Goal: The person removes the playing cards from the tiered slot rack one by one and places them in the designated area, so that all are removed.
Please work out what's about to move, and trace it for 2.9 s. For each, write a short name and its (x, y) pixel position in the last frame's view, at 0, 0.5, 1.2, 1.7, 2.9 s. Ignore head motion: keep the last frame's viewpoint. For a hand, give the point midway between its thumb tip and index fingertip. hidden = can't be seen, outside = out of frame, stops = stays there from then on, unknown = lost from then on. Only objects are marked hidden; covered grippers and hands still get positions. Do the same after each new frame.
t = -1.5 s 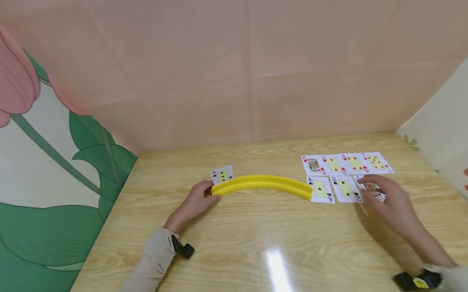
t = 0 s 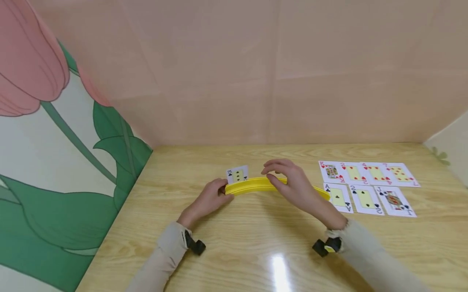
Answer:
eight of spades playing card: (238, 176) (238, 176) (240, 178) (240, 179) (255, 178)
right hand: (274, 176) (262, 174) (257, 182) (258, 182) (267, 174)

